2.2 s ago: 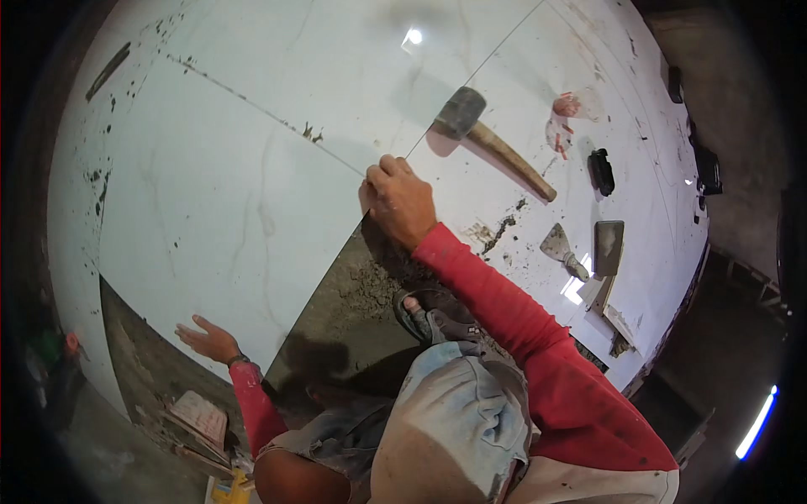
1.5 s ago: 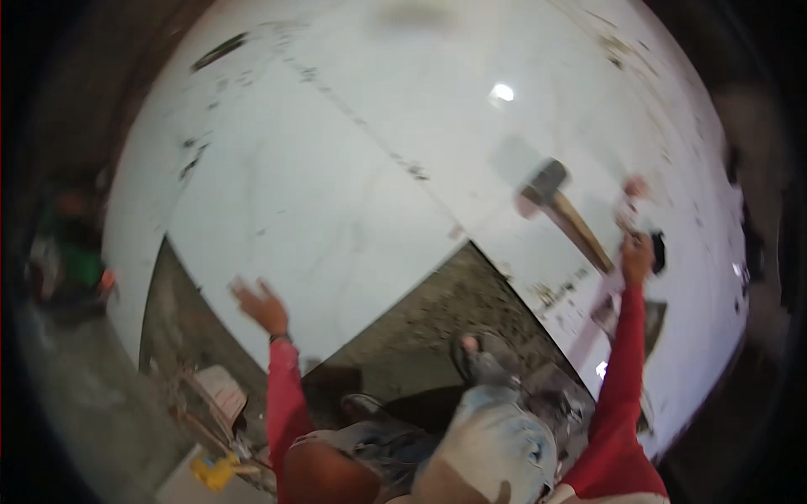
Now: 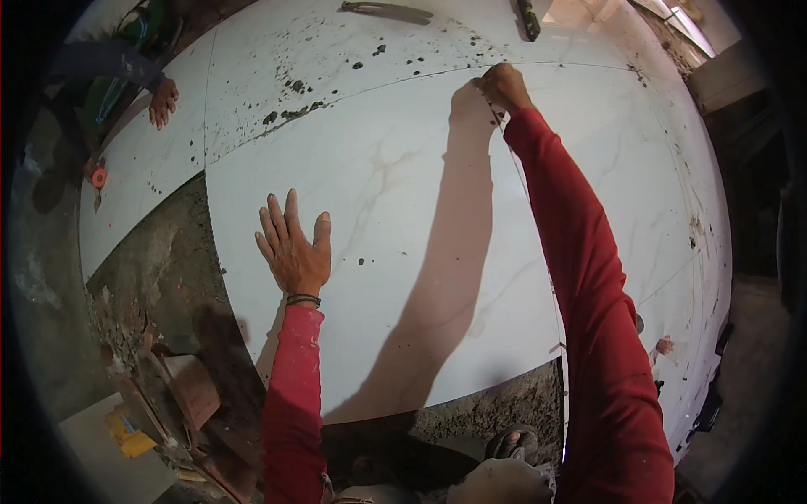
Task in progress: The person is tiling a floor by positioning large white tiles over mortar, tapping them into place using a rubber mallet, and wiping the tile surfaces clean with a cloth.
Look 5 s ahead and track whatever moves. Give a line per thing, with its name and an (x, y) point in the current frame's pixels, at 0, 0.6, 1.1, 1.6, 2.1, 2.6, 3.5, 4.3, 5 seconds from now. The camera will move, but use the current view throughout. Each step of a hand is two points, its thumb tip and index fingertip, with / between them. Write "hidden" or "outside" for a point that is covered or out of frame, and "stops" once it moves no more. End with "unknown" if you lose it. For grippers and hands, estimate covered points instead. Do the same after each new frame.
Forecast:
rubber mallet with wooden handle: hidden (620, 339) (449, 149) (413, 137) (408, 135) (551, 111) stops
right hand: (472, 81)/(483, 79) (616, 361)/(626, 351) (447, 179)/(450, 186) (398, 183)/(404, 198) (426, 185)/(435, 193) (485, 91)/(492, 86) (517, 196)/(534, 186) (642, 348)/(644, 345) (506, 278)/(504, 273)

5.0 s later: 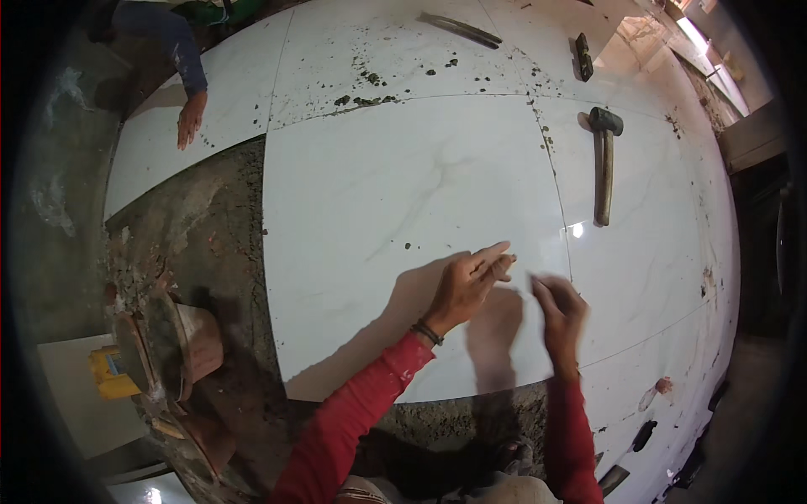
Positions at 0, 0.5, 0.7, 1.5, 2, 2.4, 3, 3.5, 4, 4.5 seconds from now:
small red tile spacer: hidden hidden (496, 89) hidden hidden hidden hidden hidden hidden (313, 116)
left hand: (494, 256)/(498, 246) (389, 168)/(394, 168) (387, 168)/(392, 166) (390, 178)/(383, 144) (387, 169)/(349, 137) (337, 163)/(303, 139) (337, 171)/(307, 149) (283, 162)/(275, 166) (288, 167)/(269, 167) (303, 164)/(288, 166)
right hand: (542, 288)/(539, 283) (521, 93)/(518, 93) (507, 85)/(508, 87) (519, 85)/(515, 79) (393, 157)/(388, 159) (324, 100)/(328, 101) (301, 110)/(304, 108) (305, 111)/(305, 108) (294, 113)/(298, 110) (309, 111)/(310, 110)

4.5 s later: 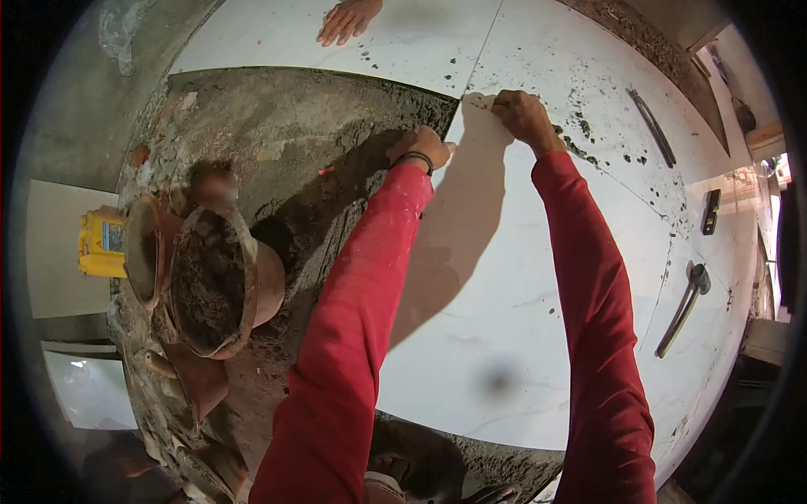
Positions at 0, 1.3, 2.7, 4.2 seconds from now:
rubber mallet with wooden handle: (687, 304) (564, 119) (570, 102) (553, 153)
right hand: (500, 107)/(497, 104) (591, 148)/(586, 158) (493, 103)/(497, 97) (570, 169)/(577, 188)

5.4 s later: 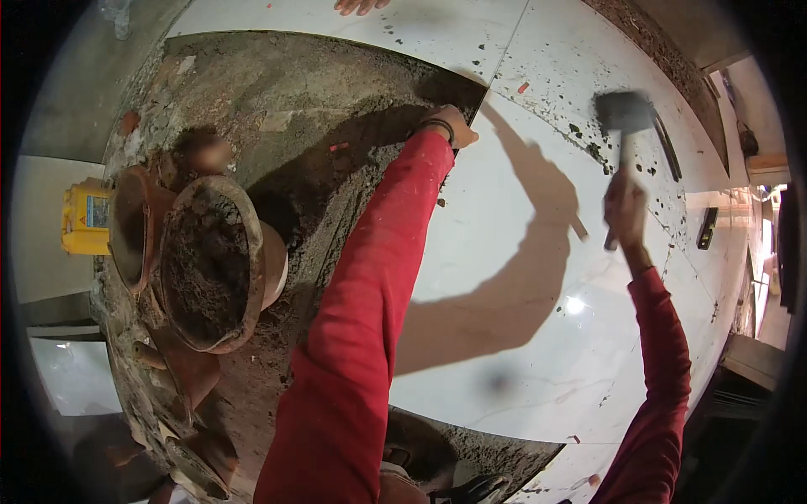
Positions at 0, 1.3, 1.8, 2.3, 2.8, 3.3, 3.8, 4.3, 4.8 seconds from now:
rubber mallet with wooden handle: (627, 149) (580, 112) (580, 112) (580, 112) (580, 112) (580, 112) (597, 122) (560, 303) (598, 350)
left hand: (466, 132)/(442, 135) (460, 133)/(436, 136) (462, 134)/(439, 137) (469, 136)/(436, 131) (464, 138)/(438, 135) (463, 138)/(434, 125) (477, 140)/(453, 128) (461, 160)/(443, 141) (457, 345)/(455, 310)
right hand: (592, 181)/(592, 196) (502, 92)/(505, 86) (499, 92)/(504, 92) (499, 92)/(504, 88) (497, 94)/(504, 91) (474, 100)/(481, 92) (599, 147)/(607, 147) (541, 331)/(542, 337) (583, 356)/(576, 361)

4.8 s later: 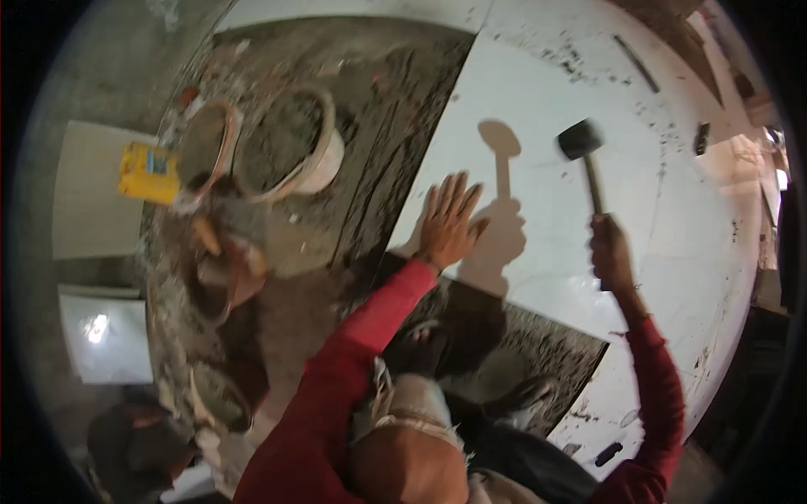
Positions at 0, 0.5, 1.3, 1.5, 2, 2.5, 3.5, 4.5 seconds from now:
rubber mallet with wooden handle: (591, 178) (579, 282) (549, 285) (567, 289) (586, 308) (600, 325) (613, 260) (600, 187)
left hand: (479, 222)/(471, 186) (494, 248)/(488, 207) (470, 234)/(469, 199) (487, 239)/(495, 205) (539, 248)/(559, 219) (576, 349)/(601, 333) (550, 234)/(567, 206) (530, 110)/(533, 87)
right hand: (592, 217)/(590, 230) (563, 321)/(568, 318) (528, 323)/(536, 326) (538, 327)/(546, 330) (555, 340)/(559, 344) (567, 363)/(574, 354) (583, 301)/(589, 303) (632, 139)/(650, 136)

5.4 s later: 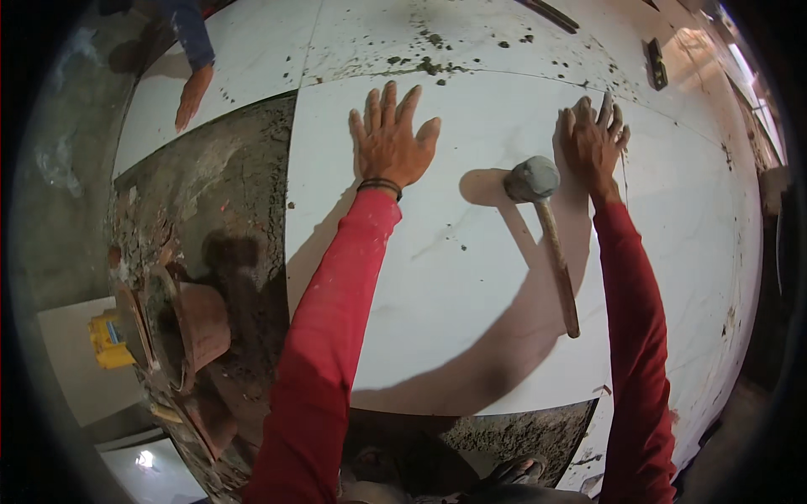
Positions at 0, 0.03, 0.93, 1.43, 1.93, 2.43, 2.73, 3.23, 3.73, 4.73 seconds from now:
rubber mallet with wooden handle: (549, 228) (549, 228) (549, 228) (499, 228) (481, 225) (479, 238) (492, 260) (478, 251) (450, 275) (444, 300)
left hand: (428, 123)/(409, 88) (429, 120)/(408, 84) (406, 100)/(371, 72) unknown
right hand: (567, 114)/(587, 97) (563, 120)/(582, 101) (567, 240)/(570, 221) (516, 285)/(530, 287) (498, 284)/(509, 289) (481, 294)/(495, 295) (494, 295)/(502, 297) (489, 300)/(504, 300) (481, 313)/(498, 312) (464, 341)/(477, 329)

